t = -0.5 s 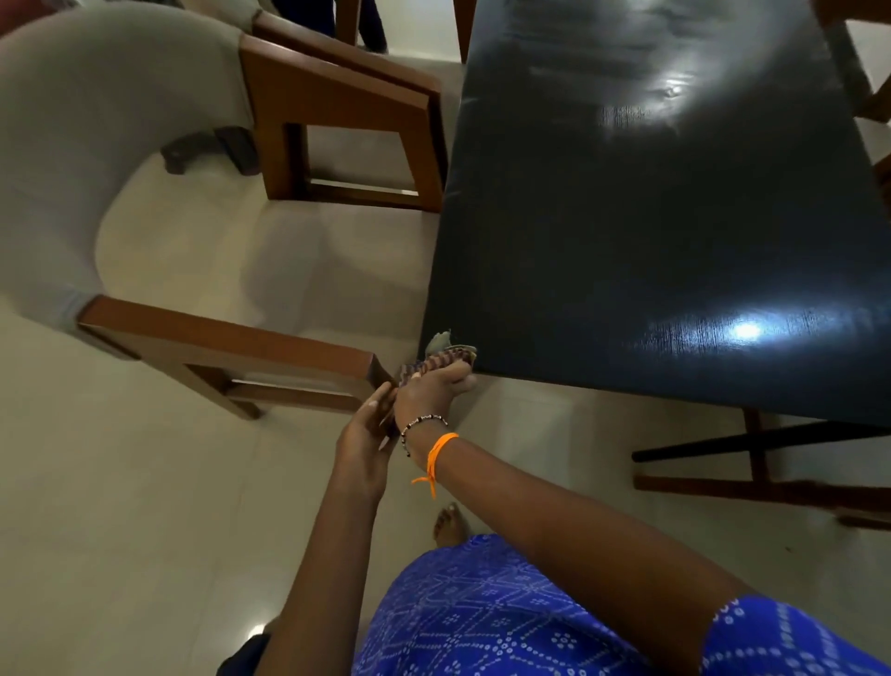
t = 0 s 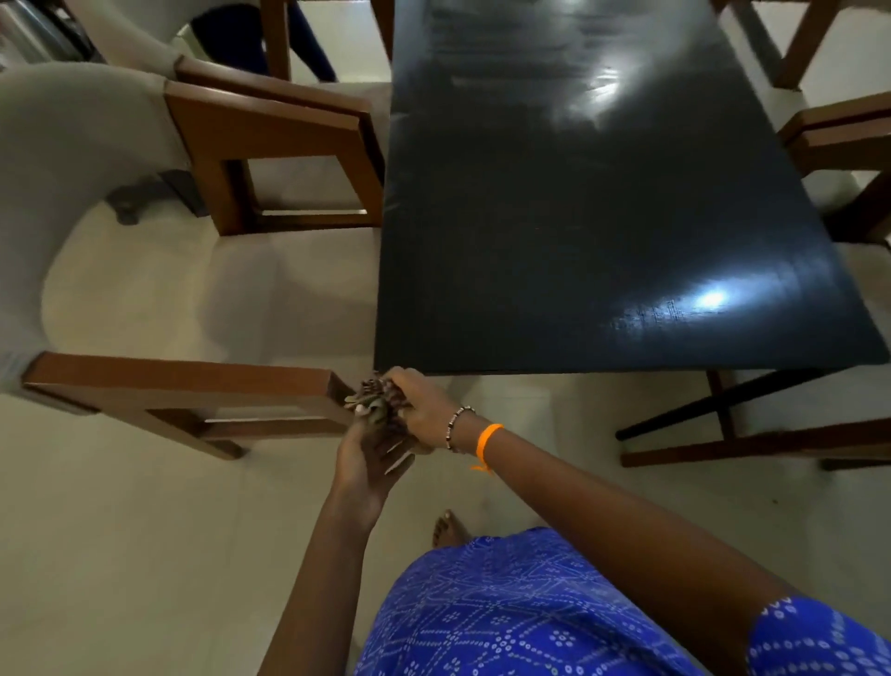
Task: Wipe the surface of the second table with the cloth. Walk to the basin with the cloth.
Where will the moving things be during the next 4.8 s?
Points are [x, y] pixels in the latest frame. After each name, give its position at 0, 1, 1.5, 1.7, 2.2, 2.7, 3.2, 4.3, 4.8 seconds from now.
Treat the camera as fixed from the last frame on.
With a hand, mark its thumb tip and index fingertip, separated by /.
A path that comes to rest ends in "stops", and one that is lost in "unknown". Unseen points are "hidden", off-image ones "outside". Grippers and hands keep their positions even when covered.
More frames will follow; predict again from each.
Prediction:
checkered cloth: [380, 408] [599, 332] [800, 319] [843, 322] [801, 341] [499, 371] [377, 412] outside outside
left hand: [371, 410]/[405, 408] [586, 382]/[591, 388] [682, 386]/[698, 399] [672, 387]/[687, 401] [540, 393]/[559, 392] [405, 422]/[417, 407] [333, 446]/[363, 442] outside outside
right hand: [403, 408]/[384, 389] [601, 361]/[605, 300] [811, 347]/[804, 290] [862, 343]/[868, 304] [743, 333]/[808, 369] [460, 364]/[490, 380] [356, 417]/[371, 421] outside outside

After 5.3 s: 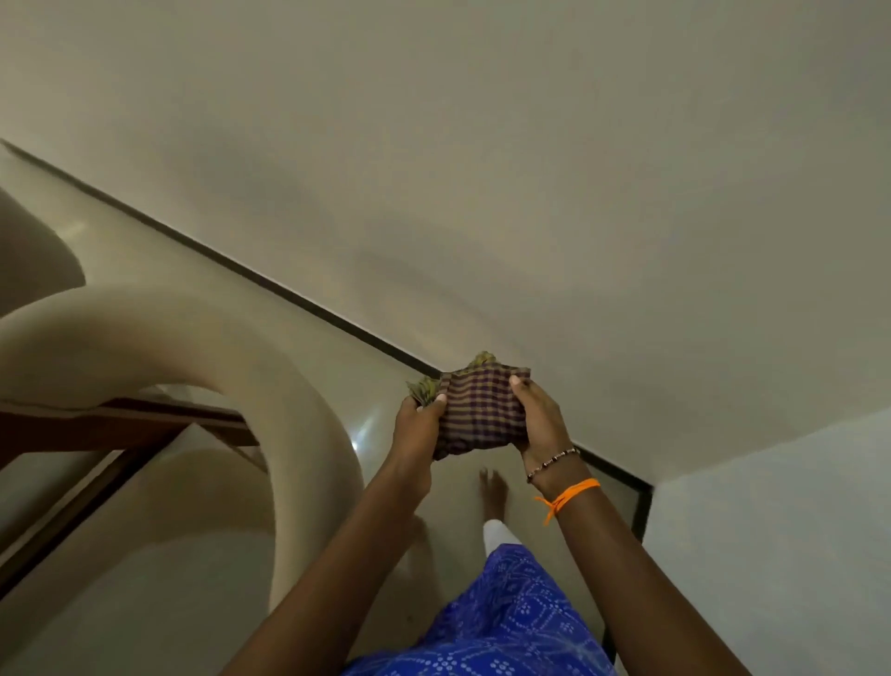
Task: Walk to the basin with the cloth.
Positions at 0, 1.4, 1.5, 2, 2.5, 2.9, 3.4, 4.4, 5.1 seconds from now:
checkered cloth: [477, 407] [52, 110] [23, 94] outside outside outside outside outside outside
left hand: [440, 397]/[441, 392] [29, 129]/[61, 133] [1, 118]/[30, 121] outside outside outside outside outside outside
right hand: [508, 381]/[494, 374] [38, 78]/[45, 78] outside outside outside outside outside outside outside

